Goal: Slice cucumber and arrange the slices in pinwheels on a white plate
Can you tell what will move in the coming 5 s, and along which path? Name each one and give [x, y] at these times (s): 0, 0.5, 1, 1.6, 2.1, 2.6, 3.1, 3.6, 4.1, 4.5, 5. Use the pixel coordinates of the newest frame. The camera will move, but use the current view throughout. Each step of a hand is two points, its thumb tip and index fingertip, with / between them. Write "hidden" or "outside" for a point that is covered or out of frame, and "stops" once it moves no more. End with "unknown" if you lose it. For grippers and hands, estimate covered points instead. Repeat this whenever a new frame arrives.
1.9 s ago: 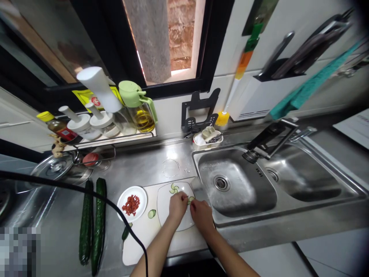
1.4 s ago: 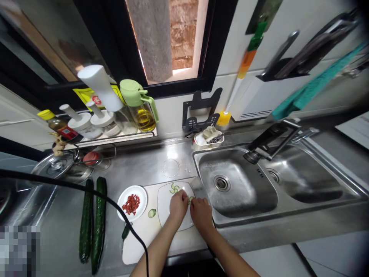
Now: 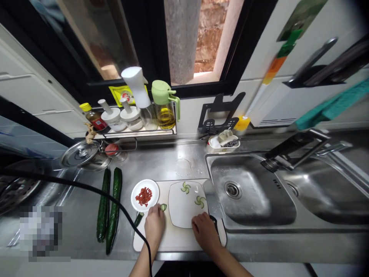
thin cucumber slice: [163, 207] [164, 207] [182, 213] [187, 215] [190, 217] [190, 218] stops
thin cucumber slice: hidden hidden [163, 207] [163, 207] [163, 207] [163, 207] [163, 207] [163, 207] [163, 207] [163, 207] [176, 212]
left hand: [159, 211]/[161, 207] [165, 210]/[165, 211] [182, 209]/[181, 213] [187, 210]/[186, 208] [186, 213]/[189, 214] [185, 213]/[188, 215] [186, 213]/[188, 216] [164, 207]/[165, 204] [159, 210]/[160, 205] [159, 209]/[162, 209] [173, 214]/[174, 215]
right hand: [195, 221]/[193, 225] [191, 220]/[187, 222] [187, 214]/[185, 216] [191, 216]/[189, 218] [195, 219]/[192, 222] [194, 219]/[192, 224] [194, 220]/[192, 224] [194, 220]/[192, 223] [194, 221]/[192, 225] [194, 222]/[192, 226] [188, 218]/[185, 212]

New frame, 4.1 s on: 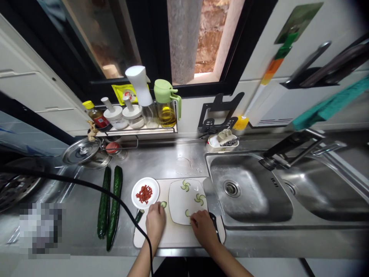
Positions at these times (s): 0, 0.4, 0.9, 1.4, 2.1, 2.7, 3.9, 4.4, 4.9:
thin cucumber slice: [164, 204] [164, 204] [177, 209] [185, 214] [186, 218] [187, 213] [188, 215] stops
left hand: [159, 207]/[161, 203] [160, 206]/[162, 206] [173, 211]/[175, 211] [184, 212]/[184, 212] [186, 215]/[184, 214] [184, 215]/[183, 215] [184, 217]/[186, 216] [178, 212]/[181, 217] [161, 208]/[161, 202]
right hand: [194, 218]/[192, 222] [194, 219]/[192, 222] [188, 215]/[185, 209] [189, 213]/[187, 216] [190, 219]/[187, 220] [193, 213]/[188, 214] [191, 209]/[191, 213] [193, 211]/[192, 214] [194, 214]/[193, 218]

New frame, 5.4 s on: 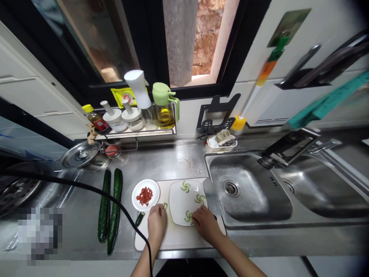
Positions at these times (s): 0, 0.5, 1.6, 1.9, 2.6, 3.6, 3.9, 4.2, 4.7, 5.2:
thin cucumber slice: [165, 205] [173, 206] [184, 213] [181, 210] [176, 201] stops
left hand: [162, 209]/[164, 207] [172, 208]/[170, 209] [184, 212]/[182, 210] [180, 208]/[178, 207] [173, 202]/[173, 207] [170, 200]/[171, 203] [170, 200]/[169, 201] [170, 201]/[171, 201] [165, 202]/[167, 202] [163, 207]/[164, 206]
right hand: [195, 217]/[194, 222] [188, 214]/[185, 213] [188, 214]/[185, 216] [187, 210]/[184, 212] [183, 199]/[179, 201] [180, 197]/[177, 201] [179, 198]/[178, 201] [178, 198]/[177, 201] [181, 198]/[178, 201] [188, 211]/[184, 212]

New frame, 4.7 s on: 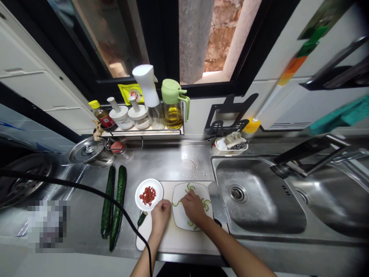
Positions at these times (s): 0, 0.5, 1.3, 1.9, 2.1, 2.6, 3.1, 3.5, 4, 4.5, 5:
thin cucumber slice: [168, 208] [168, 208] [178, 214] [179, 218] [179, 220] [180, 210] [179, 203] stops
left hand: [169, 204]/[170, 204] [165, 209]/[167, 208] [177, 215]/[177, 212] [181, 211]/[180, 216] [181, 216]/[179, 214] [178, 210]/[178, 208] [175, 200]/[178, 202] [175, 200]/[178, 202] [174, 199]/[177, 200] [175, 200]/[178, 202] [150, 205]/[153, 206]
right hand: [184, 201]/[182, 204] [191, 215]/[188, 216] [184, 215]/[181, 213] [182, 218]/[180, 220] [182, 219]/[180, 222] [185, 214]/[184, 215] [185, 206]/[182, 208] [184, 204]/[180, 206] [183, 205]/[178, 206] [183, 207]/[180, 209] [189, 215]/[187, 219]

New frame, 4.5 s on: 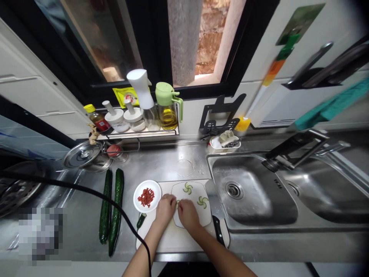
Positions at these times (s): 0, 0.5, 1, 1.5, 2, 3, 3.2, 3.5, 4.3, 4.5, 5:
left hand: [173, 199]/[177, 201] [149, 206]/[151, 207] [148, 205]/[148, 208] [146, 204]/[149, 209] [174, 204]/[177, 206] [174, 202]/[178, 202] [174, 203]/[178, 199] [174, 204]/[178, 201] [157, 205]/[158, 202] [146, 207]/[147, 208] [148, 206]/[150, 209]
right hand: [182, 206]/[178, 208] [188, 213]/[186, 217] [189, 218]/[186, 222] [189, 218]/[186, 221] [186, 212]/[183, 213] [182, 208]/[177, 205] [182, 208]/[177, 204] [182, 208]/[177, 205] [185, 210]/[180, 207] [185, 212]/[181, 212] [185, 214]/[181, 215]

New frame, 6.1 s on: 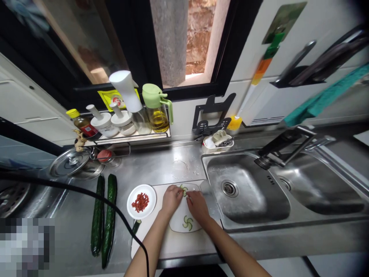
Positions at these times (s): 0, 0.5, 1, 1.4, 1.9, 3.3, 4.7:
small red goji berry: hidden hidden hidden hidden hidden [155, 206] [198, 204]
left hand: [180, 191]/[183, 191] [181, 190]/[184, 190] [181, 190]/[183, 190] [180, 190]/[183, 190] [162, 202]/[164, 198] [153, 207]/[154, 208] [196, 206]/[197, 207]
right hand: [189, 197]/[185, 194] [188, 197]/[184, 192] [188, 196]/[183, 191] [188, 196]/[184, 190] [188, 200]/[184, 196] [192, 218]/[187, 215] [203, 209]/[198, 205]

